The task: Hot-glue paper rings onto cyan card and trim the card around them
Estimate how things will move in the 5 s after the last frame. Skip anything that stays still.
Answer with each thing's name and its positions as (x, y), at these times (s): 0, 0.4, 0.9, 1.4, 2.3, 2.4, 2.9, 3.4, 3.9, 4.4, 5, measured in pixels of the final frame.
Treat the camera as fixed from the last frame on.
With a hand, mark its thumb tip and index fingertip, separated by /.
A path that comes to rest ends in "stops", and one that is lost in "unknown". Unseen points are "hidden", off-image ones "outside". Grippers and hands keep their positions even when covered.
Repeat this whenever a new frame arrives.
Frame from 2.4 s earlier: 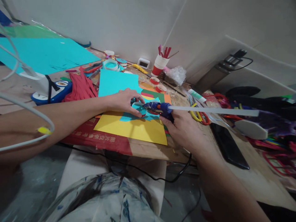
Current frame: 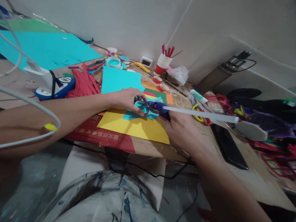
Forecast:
blue hot glue gun: (158, 107) (166, 106) (176, 100) (183, 89) (190, 89) (192, 89) (191, 89) (193, 88) (197, 89) (195, 89) (184, 92)
cyan card with cut-out edges: (125, 84) (125, 84) (125, 84) (133, 92) (139, 97) (141, 98) (142, 99) (143, 113) (151, 108) (158, 108) (155, 106)
red and white paper ring: (141, 107) (141, 108) (142, 107) (142, 107) (142, 111) (144, 114) (137, 112) (132, 126) (141, 110) (148, 110) (144, 108)
red and white paper ring: (157, 109) (157, 109) (157, 109) (157, 109) (160, 115) (161, 119) (152, 121) (145, 142) (148, 128) (154, 129) (153, 126)
yellow card sheet: (134, 126) (134, 126) (134, 126) (134, 126) (134, 126) (133, 127) (128, 126) (120, 145) (128, 127) (133, 133) (133, 130)
orange card sheet: (169, 99) (169, 99) (169, 99) (169, 99) (169, 99) (169, 99) (183, 121) (124, 79) (114, 104) stops
dark green card sheet: (160, 95) (160, 95) (160, 95) (160, 95) (160, 95) (160, 95) (168, 125) (170, 144) (168, 135) (174, 137) (170, 136)
left hand: (144, 116)/(145, 103) (143, 115)/(145, 103) (139, 86)/(136, 88) (128, 86)/(127, 83) (133, 91)/(130, 86) (136, 92)/(135, 87) (138, 93)/(139, 87) (141, 104)/(145, 99) (152, 96)/(155, 94) (149, 112)/(144, 100) (139, 122)/(145, 99)
right hand: (159, 114)/(158, 114) (165, 115)/(164, 113) (171, 110)/(168, 108) (177, 99)/(173, 102) (185, 98)/(177, 99) (185, 98)/(177, 99) (185, 97)/(178, 99) (187, 95)/(178, 99) (189, 94)/(181, 97) (186, 93)/(180, 95) (177, 96)/(172, 98)

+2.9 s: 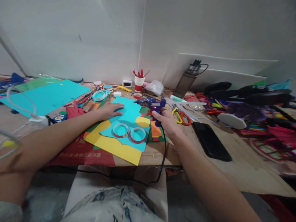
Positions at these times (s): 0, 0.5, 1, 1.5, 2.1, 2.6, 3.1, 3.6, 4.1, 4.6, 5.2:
blue hot glue gun: (155, 104) (155, 102) (160, 102) (159, 102) (156, 105) (150, 106) (150, 98) (139, 106) (139, 107) (138, 108) (138, 110)
cyan card with cut-out edges: (127, 117) (129, 129) (137, 123) (137, 123) (136, 121) (134, 121) (131, 116) (130, 116) stops
red and white paper ring: (121, 130) (116, 143) (124, 128) (123, 128) (124, 126) (121, 126) (119, 118) stops
red and white paper ring: (138, 134) (134, 156) (136, 142) (137, 142) (136, 139) (133, 139) (128, 131) stops
yellow card sheet: (113, 145) (108, 163) (116, 145) (119, 150) (119, 147) (116, 146) (113, 137) stops
orange card sheet: (156, 130) (100, 110) (98, 129) (97, 133) stops
dark green card sheet: (150, 136) (153, 153) (155, 145) (154, 145) (152, 146) (151, 146) (148, 142) stops
left hand: (122, 113)/(124, 107) (125, 122)/(130, 116) (135, 113)/(138, 110) (128, 128)/(126, 118) (124, 139)/(128, 117) (120, 138)/(127, 117) (119, 127)/(123, 111) (124, 126)/(122, 115) stops
right hand: (151, 111)/(150, 112) (152, 110)/(150, 112) (155, 107)/(152, 110) (154, 107)/(152, 109) (151, 109)/(149, 111) (145, 112)/(144, 114) (143, 103)/(144, 104) (134, 112)/(135, 112) (135, 113)/(135, 111) (135, 113)/(136, 112) (135, 116)/(137, 116)

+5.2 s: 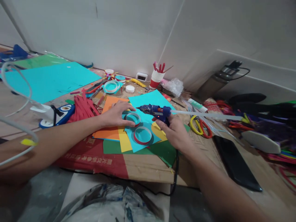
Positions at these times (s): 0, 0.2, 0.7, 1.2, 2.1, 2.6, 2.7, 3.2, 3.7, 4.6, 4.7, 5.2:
blue hot glue gun: (159, 112) (160, 112) (159, 112) (158, 113) (149, 118) (145, 118) (145, 118) (148, 119) (144, 118) stops
right hand: (155, 119)/(154, 118) (156, 119)/(154, 118) (156, 120)/(155, 121) (155, 120)/(156, 123) (149, 123)/(148, 123) (145, 123)/(143, 121) (145, 123)/(142, 121) (147, 123)/(145, 121) (144, 123)/(143, 122) (144, 122)/(144, 122) (147, 122)/(145, 123) (148, 123)/(150, 124)

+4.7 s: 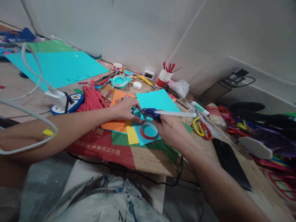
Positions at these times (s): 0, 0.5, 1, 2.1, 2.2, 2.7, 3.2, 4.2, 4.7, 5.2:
right hand: (154, 118)/(151, 119) (156, 118)/(157, 120) (159, 117)/(160, 118) (157, 119)/(157, 119) stops

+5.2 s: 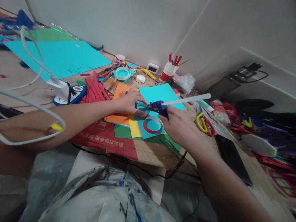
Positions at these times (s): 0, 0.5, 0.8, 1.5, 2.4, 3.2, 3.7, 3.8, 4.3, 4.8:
blue hot glue gun: (158, 107) (157, 107) (159, 107) (166, 106) (168, 102) (171, 99) (168, 99) (164, 101) (166, 103) (165, 103)
cyan card with cut-out edges: (154, 97) (154, 97) (154, 97) (154, 97) (155, 106) (154, 108) (159, 113) stops
red and white paper ring: (142, 108) (142, 108) (142, 108) (141, 109) (144, 106) (142, 106) (148, 106) stops
red and white paper ring: (153, 125) (153, 125) (153, 125) (153, 125) (157, 123) (144, 124) (150, 121) stops
left hand: (146, 116)/(146, 107) (146, 115)/(146, 105) (146, 115)/(142, 104) (137, 97)/(134, 98) (138, 99)/(131, 96) (142, 98)/(139, 95) (146, 93)/(144, 92) (147, 104)/(146, 95) (147, 110)/(148, 96) (146, 111)/(146, 98)
right hand: (160, 114)/(161, 114) (160, 113)/(160, 114) (161, 114)/(162, 114) (165, 112)/(162, 111) (165, 109)/(163, 110) (169, 107)/(168, 110) (167, 107)/(165, 105) (164, 107)/(162, 104) (164, 109)/(162, 107) (163, 109)/(161, 106)

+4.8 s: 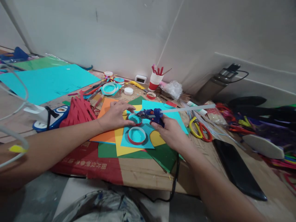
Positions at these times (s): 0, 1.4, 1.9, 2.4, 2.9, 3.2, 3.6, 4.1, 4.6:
blue hot glue gun: (153, 115) (146, 116) (148, 117) (146, 117) (149, 118) (147, 118) (145, 117) (149, 117) (148, 118)
right hand: (151, 121)/(150, 118) (146, 122)/(145, 120) (149, 123)/(149, 123) (146, 123)/(146, 122) (151, 124)/(152, 125) (147, 123)/(148, 125) (144, 124)/(145, 124) (150, 124)/(150, 123) (150, 125)/(150, 126)

